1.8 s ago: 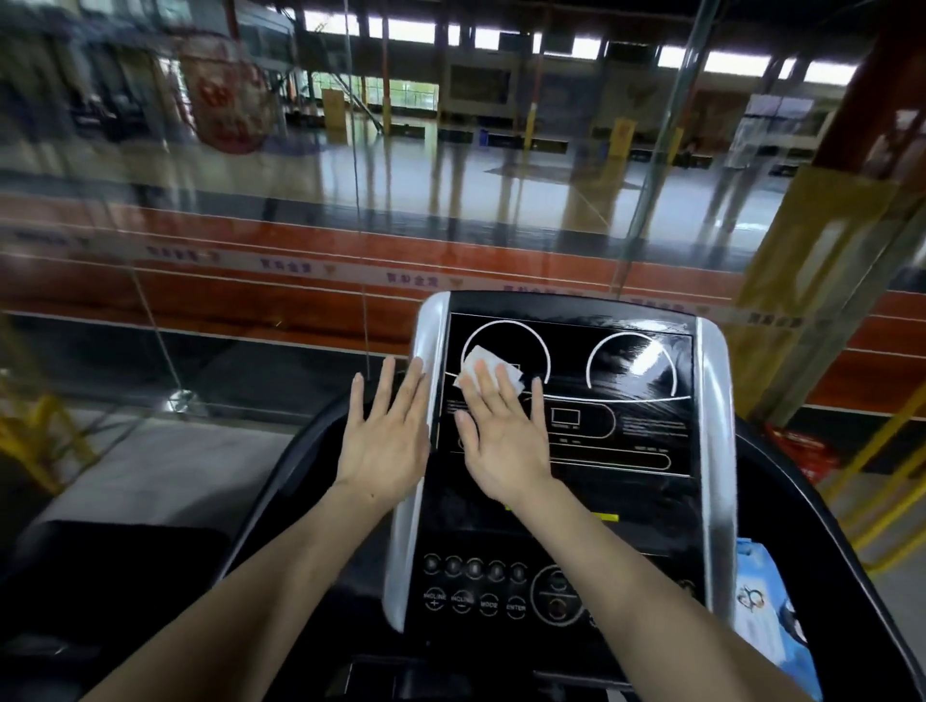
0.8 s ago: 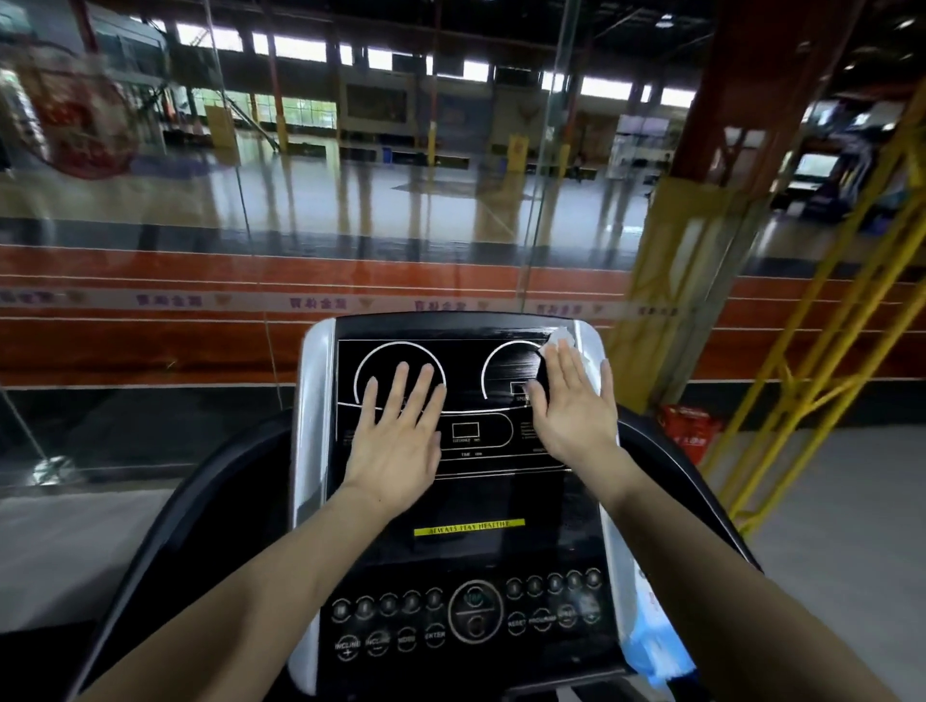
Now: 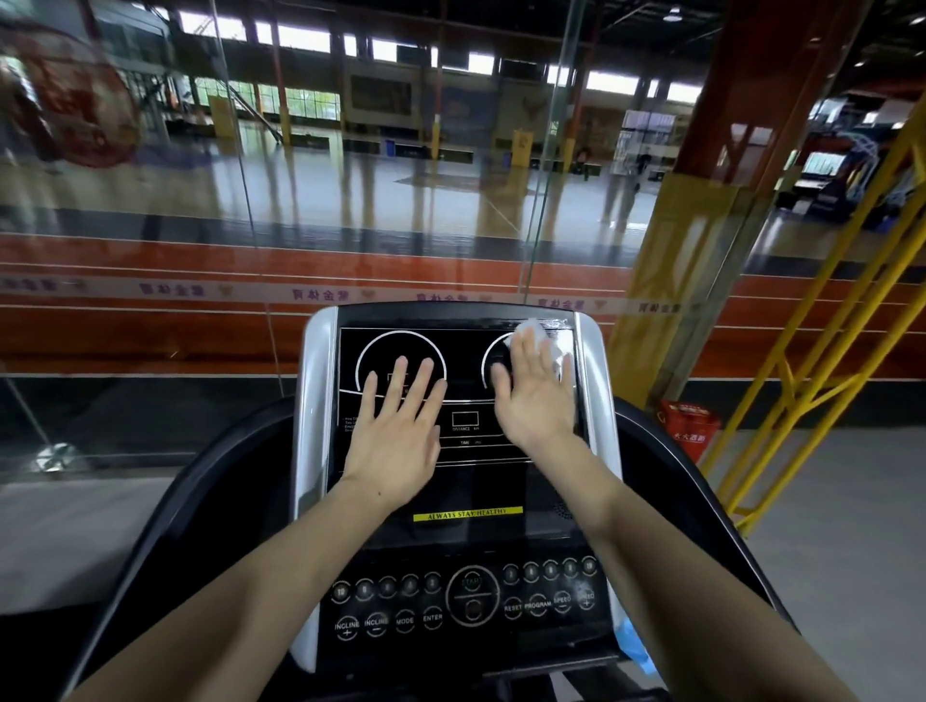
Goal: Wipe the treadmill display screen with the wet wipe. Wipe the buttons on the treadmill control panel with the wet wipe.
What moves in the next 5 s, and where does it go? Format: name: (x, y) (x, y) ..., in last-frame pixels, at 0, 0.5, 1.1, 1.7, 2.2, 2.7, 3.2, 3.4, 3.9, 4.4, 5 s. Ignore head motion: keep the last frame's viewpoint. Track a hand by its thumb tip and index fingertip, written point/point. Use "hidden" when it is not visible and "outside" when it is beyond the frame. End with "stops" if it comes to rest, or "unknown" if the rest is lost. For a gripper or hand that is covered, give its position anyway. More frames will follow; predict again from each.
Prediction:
white wet wipe: (532, 342) (534, 343) (564, 411) (500, 425) (521, 455) (557, 369) (549, 442) (567, 466) (608, 596) (606, 610) (606, 659)
left hand: (436, 427)/(436, 376) (422, 428)/(423, 379) (445, 432)/(447, 382) (422, 459)/(423, 409) (429, 482)/(432, 429) (438, 490)/(440, 439) (478, 530)/(472, 476) (491, 552)/(481, 500) (529, 649)/(516, 590) (549, 638)/(542, 596) (583, 631)/(569, 601)
right hand: (500, 365)/(517, 335) (500, 365)/(513, 335) (538, 446)/(560, 408) (485, 470)/(490, 427) (505, 497)/(511, 456) (542, 392)/(552, 368) (567, 462)/(551, 457) (582, 482)/(569, 459) (619, 614)/(613, 589) (605, 599)/(606, 593) (639, 640)/(618, 618)

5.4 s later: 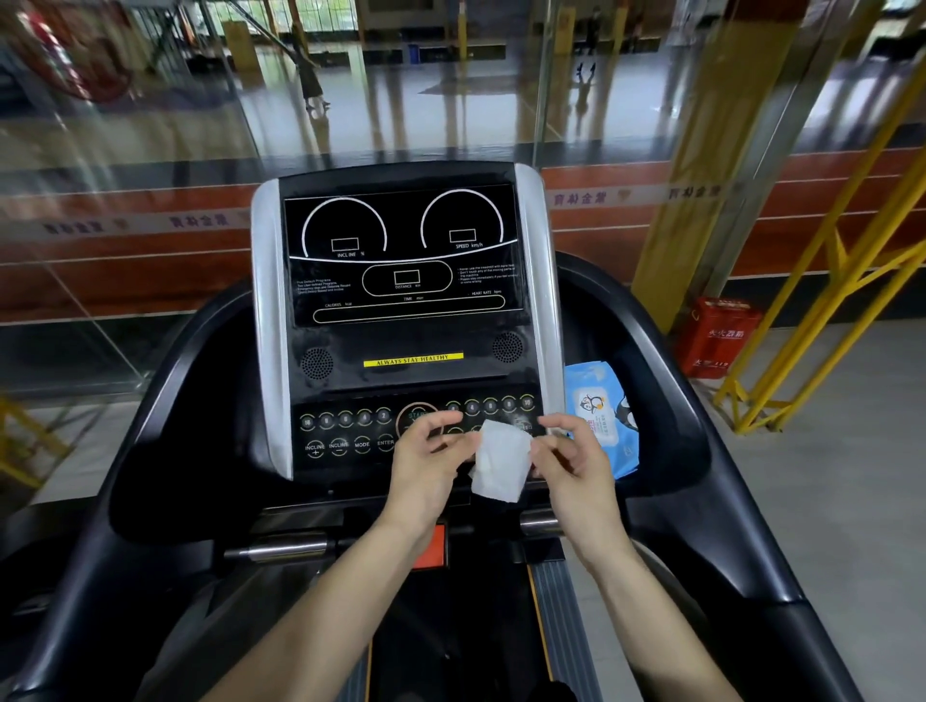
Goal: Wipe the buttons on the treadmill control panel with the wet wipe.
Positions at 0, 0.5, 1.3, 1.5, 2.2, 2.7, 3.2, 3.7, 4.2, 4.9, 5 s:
white wet wipe: (502, 460) (501, 479) (527, 440) (519, 452) (511, 467) (517, 466) (539, 350) (529, 425) (523, 434) (522, 413) (521, 436)
left hand: (477, 431)/(463, 414) (471, 433)/(453, 422) (497, 434)/(495, 431) (530, 464)/(505, 438) (501, 468)/(496, 435) (504, 447)/(503, 448) (494, 426)/(493, 410) (464, 422)/(452, 371) stops
right hand: (534, 445)/(536, 423) (514, 482)/(506, 439) (539, 435)/(530, 439) (536, 438)/(529, 446) (524, 451)/(527, 428) (521, 457)/(520, 447) (551, 357)/(540, 354) (505, 476)/(522, 424) (499, 482)/(515, 433) (492, 459)/(516, 413) (497, 483)/(514, 436)

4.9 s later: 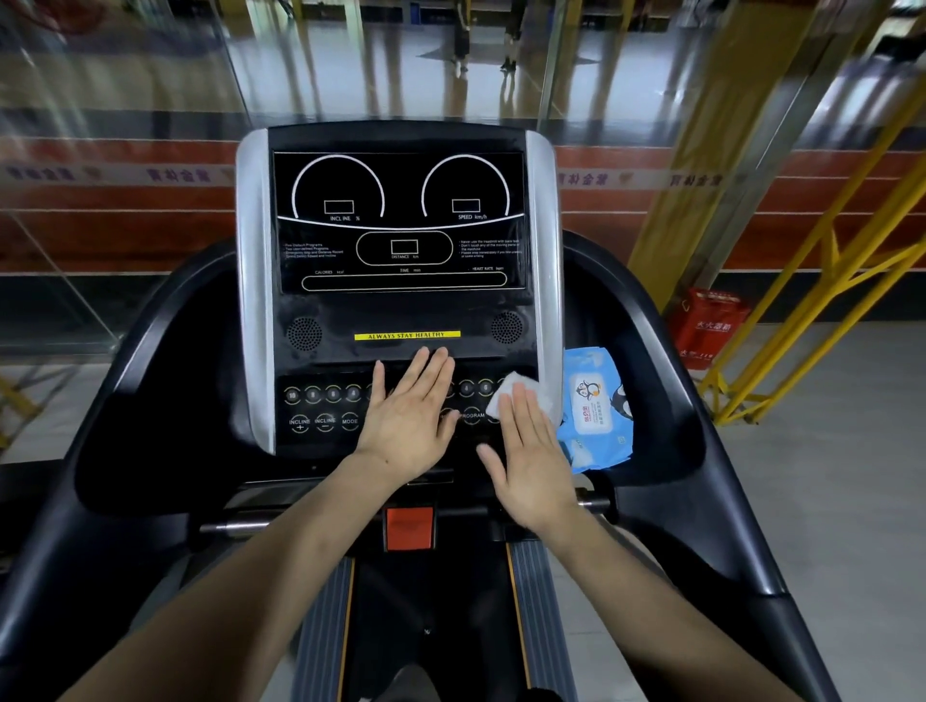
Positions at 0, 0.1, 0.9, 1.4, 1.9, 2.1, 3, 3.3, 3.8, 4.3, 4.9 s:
white wet wipe: (518, 397) (515, 421) (480, 411) (469, 422) (448, 429) (432, 388) (377, 415) (364, 432) (352, 436) (334, 419) (303, 389)
left hand: (455, 407)/(446, 354) (453, 407)/(447, 353) (432, 405)/(422, 351) (410, 406)/(404, 352) (386, 412)/(379, 359) (377, 411)/(373, 358) (311, 424)/(306, 369) (292, 432)/(287, 377) (273, 436)/(262, 381) (258, 439)/(250, 384) (239, 438)/(242, 387)
right hand: (485, 442)/(512, 397) (489, 467)/(508, 420) (462, 457)/(471, 408) (456, 469)/(460, 421) (437, 472)/(438, 426) (414, 429)/(422, 382) (355, 454)/(372, 409) (341, 478)/(360, 427) (329, 486)/(347, 435) (314, 465)/(330, 413) (277, 440)/(297, 388)

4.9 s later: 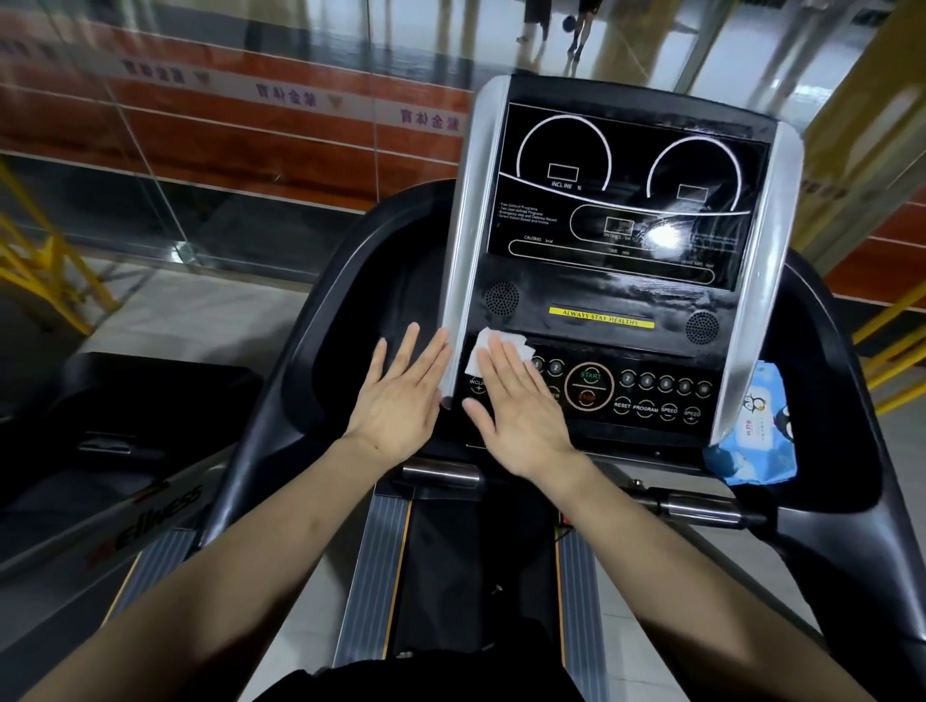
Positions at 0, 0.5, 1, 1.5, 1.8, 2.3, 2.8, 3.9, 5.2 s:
white wet wipe: (499, 353) (477, 387) (476, 391) (480, 358) (522, 358) (518, 363) (491, 352) (533, 359) (698, 416)
left hand: (437, 389)/(444, 340) (420, 392)/(442, 337) (418, 393)/(442, 336) (423, 392)/(443, 336) (429, 386)/(444, 332) (422, 391)/(442, 332) (423, 387)/(443, 331) (479, 394)/(491, 340) (609, 420)/(614, 363)
right hand: (472, 398)/(489, 350) (458, 432)/(467, 383) (465, 430)/(469, 386) (459, 398)/(472, 353) (498, 394)/(516, 351) (501, 403)/(517, 357) (459, 389)/(475, 345) (507, 394)/(522, 351) (664, 450)/(683, 408)

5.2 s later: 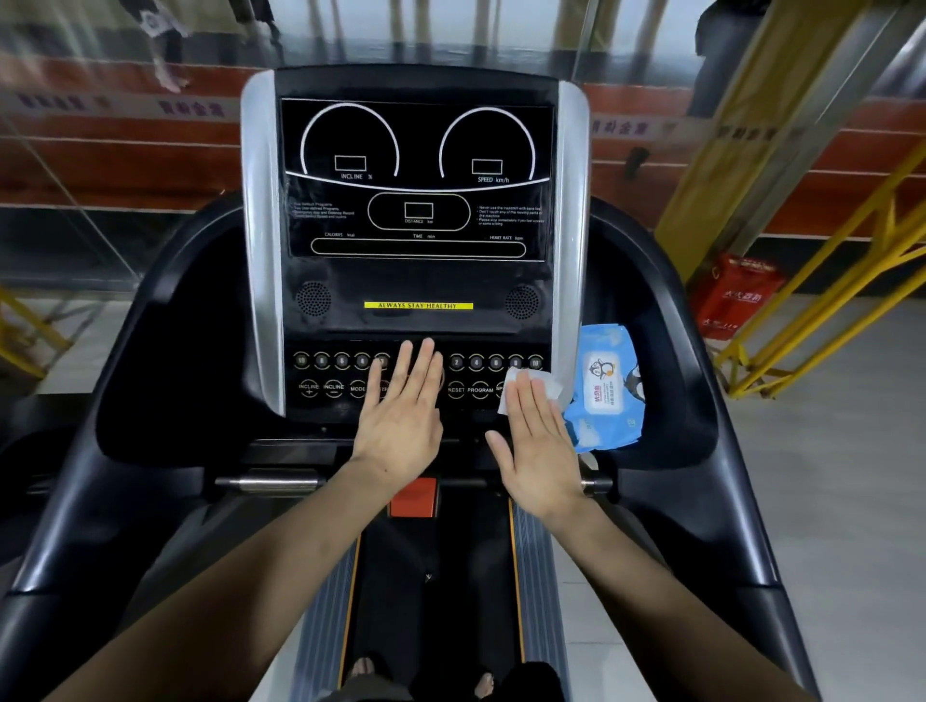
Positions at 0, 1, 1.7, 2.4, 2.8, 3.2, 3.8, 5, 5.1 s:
white wet wipe: (530, 391) (332, 361) (376, 378) (531, 375) (524, 400) (441, 393) (304, 386) (434, 401) (462, 400)
left hand: (434, 408)/(430, 350) (267, 420)/(254, 359) (317, 418)/(313, 359) (463, 426)/(464, 370) (428, 437)/(429, 380) (348, 438)/(342, 383) (262, 450)/(257, 389) (338, 443)/(336, 380) (364, 439)/(363, 377)
right hand: (495, 429)/(518, 384) (308, 409)/(321, 360) (367, 424)/(369, 374) (503, 418)/(519, 370) (500, 440)/(509, 396) (429, 440)/(428, 393) (304, 431)/(294, 387) (448, 440)/(426, 401) (476, 439)/(452, 400)

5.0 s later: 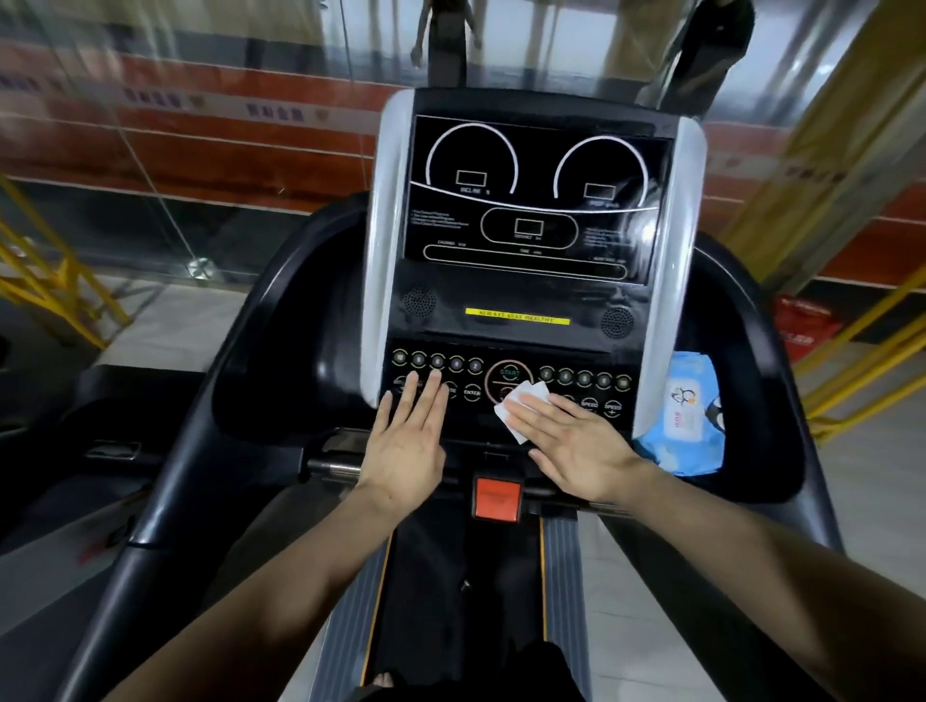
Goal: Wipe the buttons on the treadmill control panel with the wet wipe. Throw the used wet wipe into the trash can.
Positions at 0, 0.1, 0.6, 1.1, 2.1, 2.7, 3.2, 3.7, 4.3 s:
white wet wipe: (522, 410) (550, 411) (616, 423) (608, 445) outside hidden hidden outside outside
left hand: (432, 439)/(437, 379) (457, 438)/(462, 379) (534, 438)/(546, 382) (529, 464)/(534, 406) outside unknown
right hand: (534, 449)/(514, 409) (561, 451)/(539, 410) (659, 465)/(610, 419) (636, 492)/(608, 458) outside unknown

